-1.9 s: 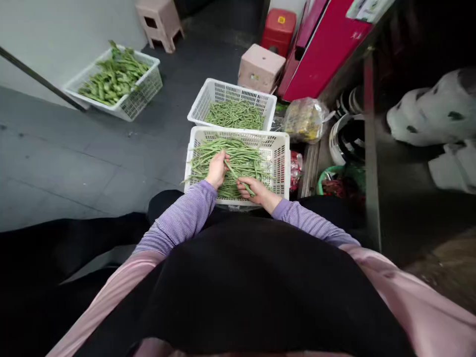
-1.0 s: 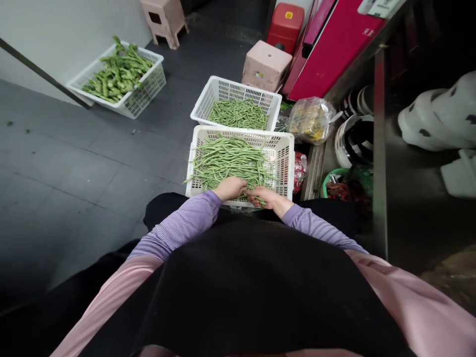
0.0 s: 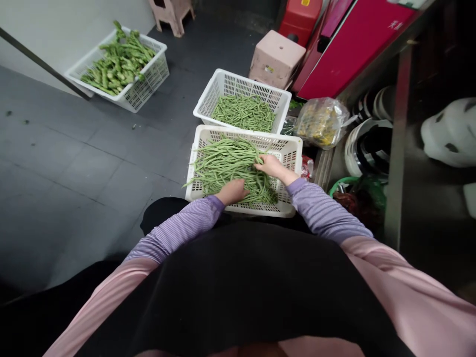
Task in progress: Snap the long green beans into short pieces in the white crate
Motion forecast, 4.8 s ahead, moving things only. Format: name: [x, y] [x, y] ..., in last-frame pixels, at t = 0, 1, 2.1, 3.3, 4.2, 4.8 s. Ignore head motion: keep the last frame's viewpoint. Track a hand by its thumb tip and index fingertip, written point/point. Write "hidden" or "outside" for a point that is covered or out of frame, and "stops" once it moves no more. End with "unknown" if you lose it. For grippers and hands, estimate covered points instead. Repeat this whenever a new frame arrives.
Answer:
small bunch of long green beans: hidden [223, 171] [225, 166] [243, 178] [249, 195] [240, 183]
left hand: [249, 191]/[246, 186] [207, 146]/[214, 151] [217, 144]/[218, 153] [250, 168]/[243, 173] [252, 198]/[250, 200] [238, 174]/[241, 176]

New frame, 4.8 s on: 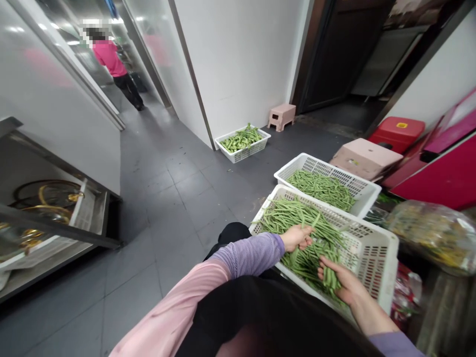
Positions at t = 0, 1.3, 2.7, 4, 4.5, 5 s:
small bunch of long green beans: [314, 240] [306, 241] [331, 237] [325, 232] [326, 249] [304, 231]
left hand: [314, 230]/[316, 234] [298, 213]/[302, 212] [339, 233]/[333, 237] [336, 228]/[332, 231] [328, 250]/[327, 249] [322, 220]/[321, 225]
right hand: [318, 257]/[323, 259] [330, 258]/[334, 263] [334, 244]/[336, 250] [342, 245]/[348, 253] [322, 249]/[326, 252] [365, 199]/[358, 204]

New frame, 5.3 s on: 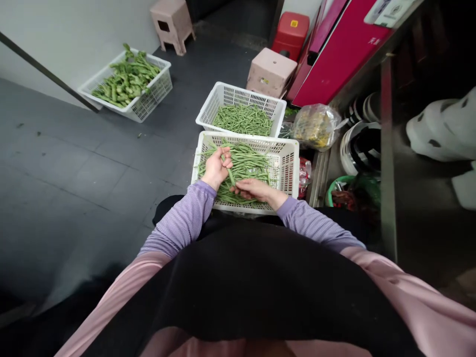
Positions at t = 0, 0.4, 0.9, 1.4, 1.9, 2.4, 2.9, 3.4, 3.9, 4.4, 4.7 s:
small bunch of long green beans: [228, 171] [249, 175] [246, 178] [255, 184] [264, 194] hidden hidden hidden hidden hidden hidden
long green bean: hidden hidden hidden hidden hidden hidden [268, 181] [270, 176] [266, 178] [257, 200] [262, 203]
left hand: [221, 143]/[228, 149] [248, 159]/[249, 167] [243, 160]/[245, 166] [253, 167]/[251, 176] [266, 194]/[258, 196] [251, 200]/[253, 201] [251, 197]/[249, 202] [263, 189]/[260, 195] [266, 194]/[262, 199] [259, 186]/[246, 187] [258, 193]/[247, 190]
right hand: [234, 181]/[236, 187] [259, 177]/[260, 185] [248, 180]/[250, 190] [253, 176]/[253, 186] [266, 179]/[268, 188] [258, 194]/[266, 201] [261, 187]/[269, 188] [263, 176]/[269, 181] [265, 193]/[269, 191] [262, 207]/[256, 211] [267, 210]/[270, 220]

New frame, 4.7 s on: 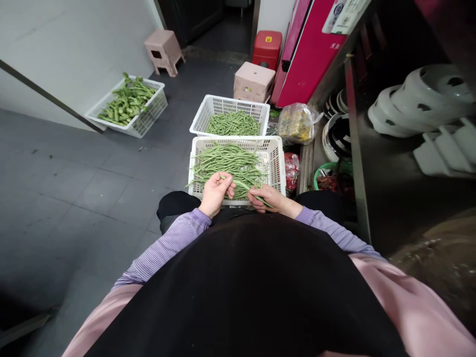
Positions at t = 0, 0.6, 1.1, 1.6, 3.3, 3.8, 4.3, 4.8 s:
left hand: [236, 176]/[230, 177] [247, 186]/[243, 183] [241, 182]/[240, 178] [240, 187]/[243, 185] unknown
right hand: [247, 191]/[252, 200] [243, 179]/[249, 188] [241, 180]/[251, 187] [245, 183]/[252, 187] unknown

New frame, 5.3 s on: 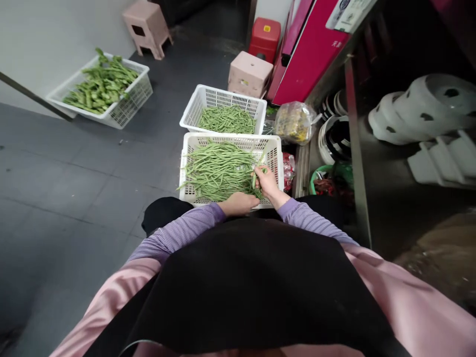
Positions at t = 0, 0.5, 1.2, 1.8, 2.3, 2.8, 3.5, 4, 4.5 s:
long green bean: [256, 178] [240, 174] [250, 186] hidden hidden hidden hidden hidden hidden
large bunch of long green beans: hidden hidden hidden hidden [222, 151] [228, 156] [225, 171] [215, 165] [211, 160]
left hand: [250, 204]/[250, 206] [234, 155]/[235, 162] [248, 174]/[243, 178] [230, 187]/[230, 188] [239, 195]/[237, 194] [243, 188]/[239, 192] [236, 160]/[235, 164] [224, 154]/[222, 156] [224, 152]/[221, 156]
right hand: [253, 165]/[259, 169] [246, 189]/[243, 190] [245, 180]/[246, 186] unknown

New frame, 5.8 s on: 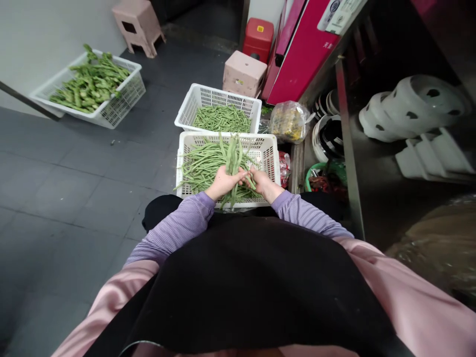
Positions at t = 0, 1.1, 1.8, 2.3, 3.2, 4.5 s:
large bunch of long green beans: [232, 167] [209, 158] [217, 165] [213, 163] [222, 168] [223, 167]
left hand: [248, 172]/[242, 173] [222, 149]/[218, 154] [231, 154]/[225, 158] [226, 152]/[220, 157] [237, 166]/[233, 167] [238, 168]/[234, 171]
right hand: [248, 164]/[246, 171] [238, 178]/[245, 183] [235, 166]/[240, 176] [239, 168]/[245, 177] [234, 172]/[238, 182] [233, 172]/[241, 177]

